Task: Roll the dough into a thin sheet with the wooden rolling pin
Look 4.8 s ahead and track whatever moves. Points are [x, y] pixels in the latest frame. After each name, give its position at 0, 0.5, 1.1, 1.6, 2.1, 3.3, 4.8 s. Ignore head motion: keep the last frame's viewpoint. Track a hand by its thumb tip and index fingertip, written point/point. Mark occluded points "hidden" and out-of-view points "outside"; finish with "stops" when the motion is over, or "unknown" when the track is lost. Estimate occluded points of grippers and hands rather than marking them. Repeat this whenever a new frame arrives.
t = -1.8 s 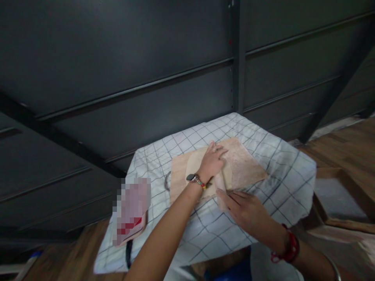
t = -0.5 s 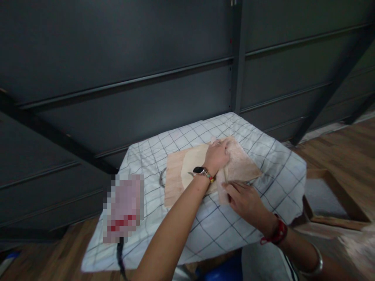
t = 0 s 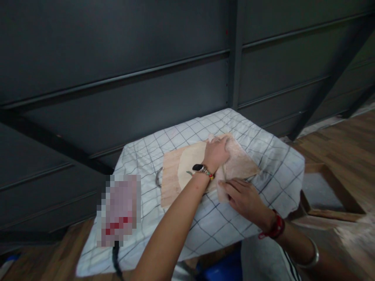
wooden rolling pin: [219, 171] [221, 169] [226, 168] [230, 168] [229, 162] [219, 155] [213, 154]
left hand: [225, 150]/[229, 138] [229, 148]/[232, 137] [241, 146]/[240, 136] [242, 137]/[240, 130] [218, 186]/[219, 170] [200, 152]/[199, 150] [203, 148]/[200, 149]
right hand: [231, 192]/[218, 186] [233, 192]/[219, 185] [237, 188]/[227, 183] [236, 185]/[231, 181] [239, 184]/[234, 177] [240, 158]/[236, 155] [219, 151]/[217, 148]

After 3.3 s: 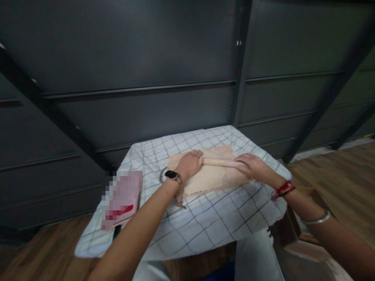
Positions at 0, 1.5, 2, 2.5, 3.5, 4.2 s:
wooden rolling pin: [219, 162] [214, 161] [214, 159] [214, 157] [214, 161] [213, 174]
right hand: [237, 166]/[233, 164] [219, 158]/[217, 157] unknown

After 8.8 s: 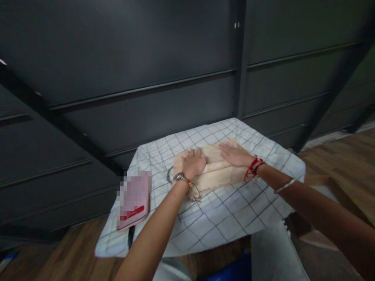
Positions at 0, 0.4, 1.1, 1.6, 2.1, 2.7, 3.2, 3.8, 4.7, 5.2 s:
wooden rolling pin: [216, 166] [218, 169] [222, 176] [222, 172] [224, 181] [223, 182] [222, 170] [223, 183] [223, 185] [218, 179]
left hand: [205, 162]/[202, 153] [209, 165]/[209, 155] [211, 163]/[210, 153] [210, 168]/[209, 157] [213, 171]/[211, 160] [210, 175]/[208, 167] [208, 174]/[205, 172] [208, 172]/[205, 170] [207, 180]/[202, 172] [194, 168]/[193, 161]

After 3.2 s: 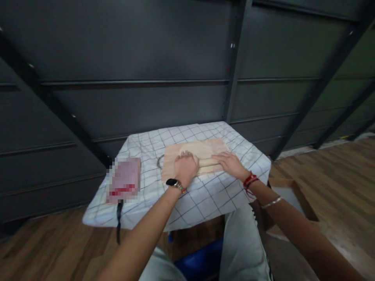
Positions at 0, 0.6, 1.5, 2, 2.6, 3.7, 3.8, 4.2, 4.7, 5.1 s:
wooden rolling pin: [207, 162] [207, 173] [206, 174] [202, 169] [200, 168] [199, 169] [198, 166] [197, 162] [200, 167] [201, 171]
left hand: [195, 164]/[192, 163] [195, 163]/[193, 161] [193, 168]/[190, 162] [184, 157]/[183, 153] [182, 163]/[182, 153] [183, 164]/[183, 158] [183, 160]/[184, 155] [185, 157]/[186, 150] [186, 164]/[188, 158] [187, 170]/[188, 161]
right hand: [219, 168]/[211, 165] [216, 169]/[213, 167] [215, 169]/[212, 169] [212, 168]/[208, 165] [210, 156]/[210, 157] [211, 163]/[214, 166] [210, 157]/[212, 161] [204, 154]/[201, 150] [209, 162]/[204, 156] [212, 171]/[210, 167]

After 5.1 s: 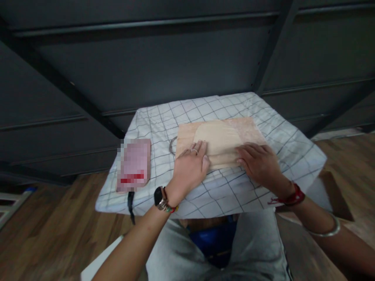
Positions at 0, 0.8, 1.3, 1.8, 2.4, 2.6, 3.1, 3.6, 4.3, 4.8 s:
wooden rolling pin: [223, 159] [226, 164] [225, 149] [224, 148] [225, 149] [223, 149] [225, 149] [225, 150] [226, 161] [224, 167]
left hand: [205, 157]/[206, 144] [207, 167]/[206, 150] [207, 140]/[207, 137] [202, 138]/[202, 134] [203, 139]/[202, 139] [203, 139]/[202, 138] [202, 139]/[202, 139] [207, 145]/[210, 142] [208, 153]/[209, 142] [213, 170]/[212, 151]
right hand: [238, 160]/[235, 153] [239, 167]/[236, 159] [225, 167]/[220, 162] [209, 171]/[208, 174] [230, 175]/[221, 173] [246, 176]/[233, 174] [234, 165]/[235, 169] [247, 144]/[239, 144] [244, 166]/[242, 155] [252, 172]/[240, 167]

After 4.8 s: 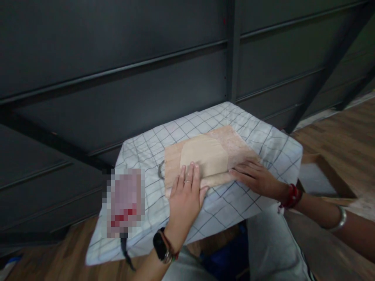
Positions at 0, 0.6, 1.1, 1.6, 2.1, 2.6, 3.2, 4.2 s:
wooden rolling pin: [214, 180] [216, 182] [208, 147] [201, 153] [199, 155] [198, 154] [195, 143] [197, 146]
left hand: [204, 186]/[199, 167] [207, 191]/[202, 173] [195, 147]/[191, 140] [197, 155]/[197, 147] [198, 160]/[198, 152] [199, 159]/[196, 150] [179, 136]/[179, 140] [185, 141]/[187, 143]
right hand: [241, 178]/[229, 176] [240, 179]/[230, 176] [223, 145]/[215, 142] [204, 154]/[201, 153] [204, 153]/[204, 154] [205, 153]/[202, 153] [199, 126]/[203, 129] [203, 138]/[201, 137]

